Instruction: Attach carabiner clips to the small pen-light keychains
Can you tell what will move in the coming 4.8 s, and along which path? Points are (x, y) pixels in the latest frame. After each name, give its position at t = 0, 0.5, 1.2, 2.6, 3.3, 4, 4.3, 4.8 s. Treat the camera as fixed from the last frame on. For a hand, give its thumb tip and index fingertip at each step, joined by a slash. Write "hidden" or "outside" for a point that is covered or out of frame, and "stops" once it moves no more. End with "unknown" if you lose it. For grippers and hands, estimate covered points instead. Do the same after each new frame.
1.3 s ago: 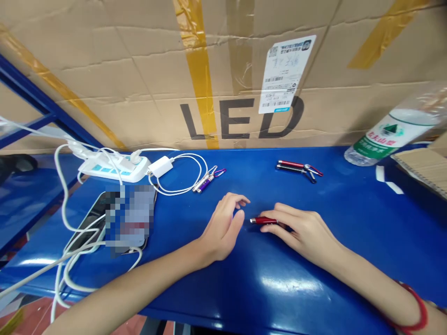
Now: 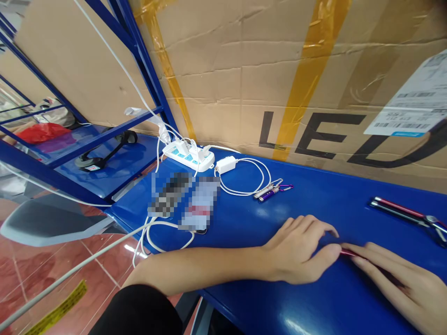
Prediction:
red pen-light keychain: (351, 253) (347, 253) (358, 264) (355, 267) (360, 264) (355, 266) (361, 243) (394, 221)
left hand: (338, 248)/(342, 238) (343, 254)/(343, 241) (336, 246)/(339, 242) (332, 233)/(339, 236) (334, 235)/(341, 238) (333, 234)/(339, 236) (325, 227)/(328, 228) (327, 231)/(332, 234)
right hand: (355, 268)/(336, 247) (349, 265)/(332, 249) (341, 266)/(335, 251) (347, 269)/(334, 257) (352, 265)/(337, 254) (359, 264)/(337, 257) (367, 251)/(348, 234) (422, 238)/(393, 231)

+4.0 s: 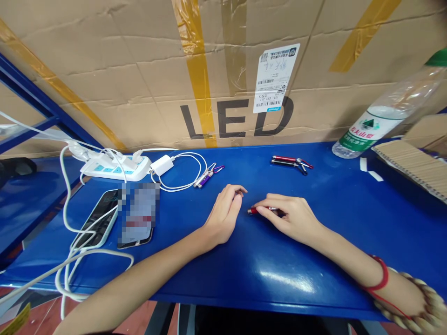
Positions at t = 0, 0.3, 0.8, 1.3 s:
red pen-light keychain: (259, 210) (262, 193) (279, 171) (280, 163)
right hand: (259, 207)/(251, 210) (265, 196)/(256, 190) (291, 176)/(281, 177) (287, 175)/(279, 171)

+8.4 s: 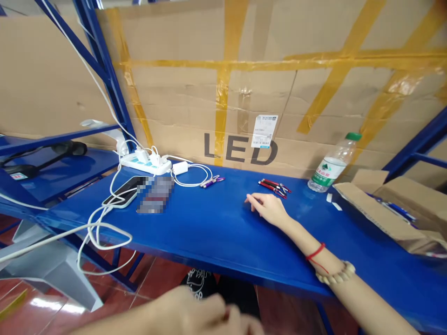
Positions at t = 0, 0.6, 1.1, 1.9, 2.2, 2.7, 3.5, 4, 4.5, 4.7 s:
purple pen-light keychain: (209, 183) (209, 183) (215, 179) (242, 200) (241, 199) (246, 197) (251, 196) stops
left hand: (252, 318)/(263, 310) (227, 182)/(238, 178) (215, 180)/(212, 179) (242, 201)/(241, 198) (240, 199)/(238, 197) (243, 198)/(244, 197) (232, 177)/(237, 178) (228, 174)/(234, 183) (231, 178)/(235, 185) (231, 179)/(234, 185)
right hand: (248, 195)/(247, 205) (247, 194)/(251, 199) (247, 197)/(249, 203) (245, 202)/(243, 198) stops

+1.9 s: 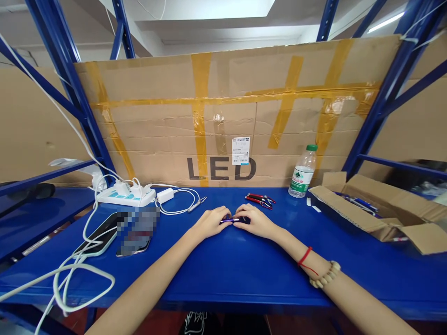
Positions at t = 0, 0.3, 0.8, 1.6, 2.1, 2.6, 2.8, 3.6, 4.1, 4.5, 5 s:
purple pen-light keychain: (232, 221) (231, 220) (236, 217) stops
left hand: (231, 222)/(230, 219) (229, 221)/(227, 218) (232, 219)/(233, 217) (218, 199)/(224, 198) (214, 196)/(222, 204) (217, 200)/(222, 206) stops

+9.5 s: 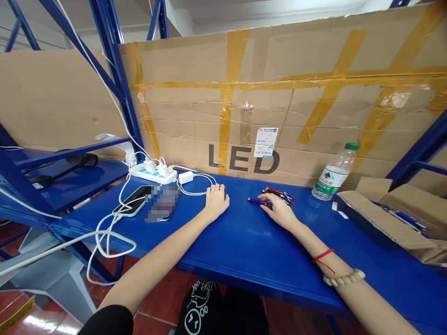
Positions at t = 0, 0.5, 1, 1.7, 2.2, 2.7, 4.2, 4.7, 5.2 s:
purple pen-light keychain: (257, 201) (263, 196) (269, 193) stops
silver pen-light keychain: (221, 192) (231, 194) (238, 200) (248, 202) (251, 201) (255, 206) stops
left hand: (227, 194)/(226, 189) (229, 197)/(234, 194) (240, 202)/(242, 200) (250, 205)/(250, 203) (248, 202)/(247, 200) (251, 207)/(248, 205) (239, 195)/(240, 196) (239, 195)/(240, 196) (235, 189)/(239, 194)
right hand: (262, 205)/(257, 199) (270, 202)/(263, 201) (277, 201)/(270, 201) (249, 206)/(244, 203) (252, 204)/(248, 201) (250, 206)/(252, 213) (250, 207)/(253, 210) stops

